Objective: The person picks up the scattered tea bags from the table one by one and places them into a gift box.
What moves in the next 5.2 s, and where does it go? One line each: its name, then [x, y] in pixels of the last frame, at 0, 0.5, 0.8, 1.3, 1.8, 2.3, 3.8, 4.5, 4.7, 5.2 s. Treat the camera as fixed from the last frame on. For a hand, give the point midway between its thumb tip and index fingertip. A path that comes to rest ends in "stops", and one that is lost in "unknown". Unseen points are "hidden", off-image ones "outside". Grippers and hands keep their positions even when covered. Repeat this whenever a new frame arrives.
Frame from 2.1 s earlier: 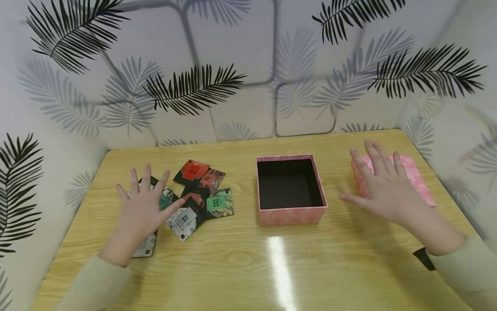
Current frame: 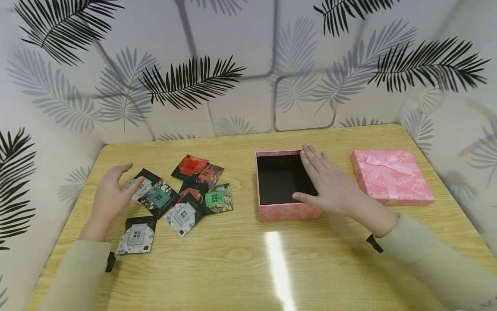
teal and black tea bag: [159, 199] [159, 199] [159, 199] [159, 199] [160, 199] [161, 199] [157, 195] [166, 179] [170, 174] [192, 159]
left hand: [148, 169] [148, 179] [151, 184] [159, 189] [164, 192] [161, 192] [154, 184] [160, 168] [164, 162] [184, 146]

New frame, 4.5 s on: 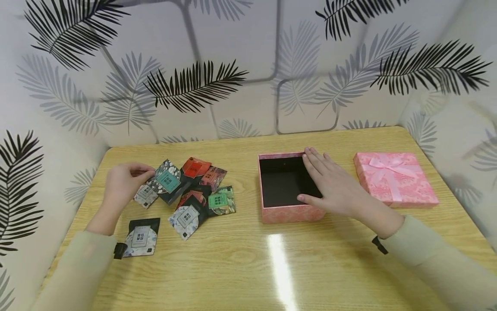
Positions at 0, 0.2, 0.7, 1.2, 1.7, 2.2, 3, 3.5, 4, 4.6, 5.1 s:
teal and black tea bag: [169, 181] [174, 176] [196, 161] [223, 151] [250, 148] [273, 154] [280, 178] [283, 188] stops
left hand: [163, 170] [168, 164] [187, 149] [212, 139] [240, 136] [262, 141] [278, 164] [281, 173] [282, 171] [277, 169] [263, 165]

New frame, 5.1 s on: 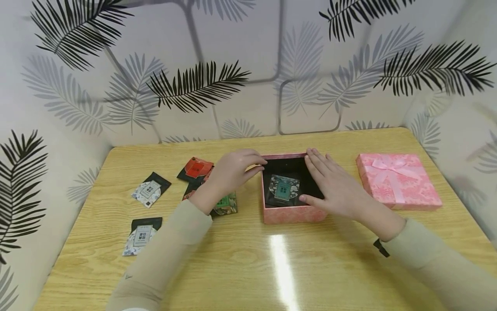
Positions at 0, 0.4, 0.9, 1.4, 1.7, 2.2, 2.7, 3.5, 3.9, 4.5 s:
left hand: [265, 166] [243, 160] [213, 155] [186, 155] [172, 158] [159, 166] [155, 175] [157, 181] [157, 181] [152, 179]

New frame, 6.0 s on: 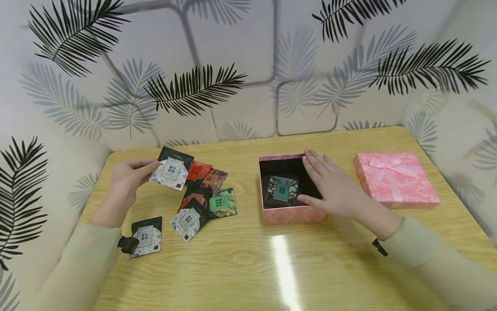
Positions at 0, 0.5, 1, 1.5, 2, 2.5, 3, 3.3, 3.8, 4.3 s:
white and black tea bag: [172, 168] [197, 163] [231, 157] [262, 161] [277, 170] [283, 185] [285, 191] [283, 192] stops
left hand: [167, 161] [194, 154] [221, 149] [250, 151] [266, 160] [280, 170] [286, 177] [286, 179] [286, 176] [284, 170]

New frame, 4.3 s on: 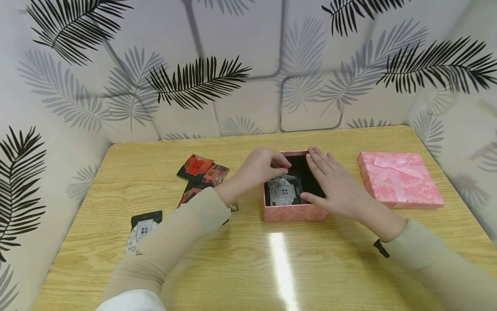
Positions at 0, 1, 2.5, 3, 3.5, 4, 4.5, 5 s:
left hand: [287, 167] [254, 157] [167, 167] [155, 179] [150, 192] [145, 198] [152, 207] [154, 213]

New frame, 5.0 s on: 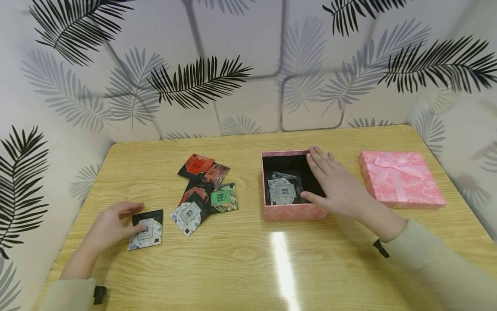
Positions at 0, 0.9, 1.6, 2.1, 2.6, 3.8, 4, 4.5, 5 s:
blue-white and black tea bag: [146, 230] [147, 228] [148, 219] [148, 215] [151, 210] [181, 180] [190, 175] [212, 164] [238, 158]
left hand: [156, 211] [157, 211] [158, 204] [155, 198] [154, 190] [178, 164] [185, 160] [203, 153] [226, 147]

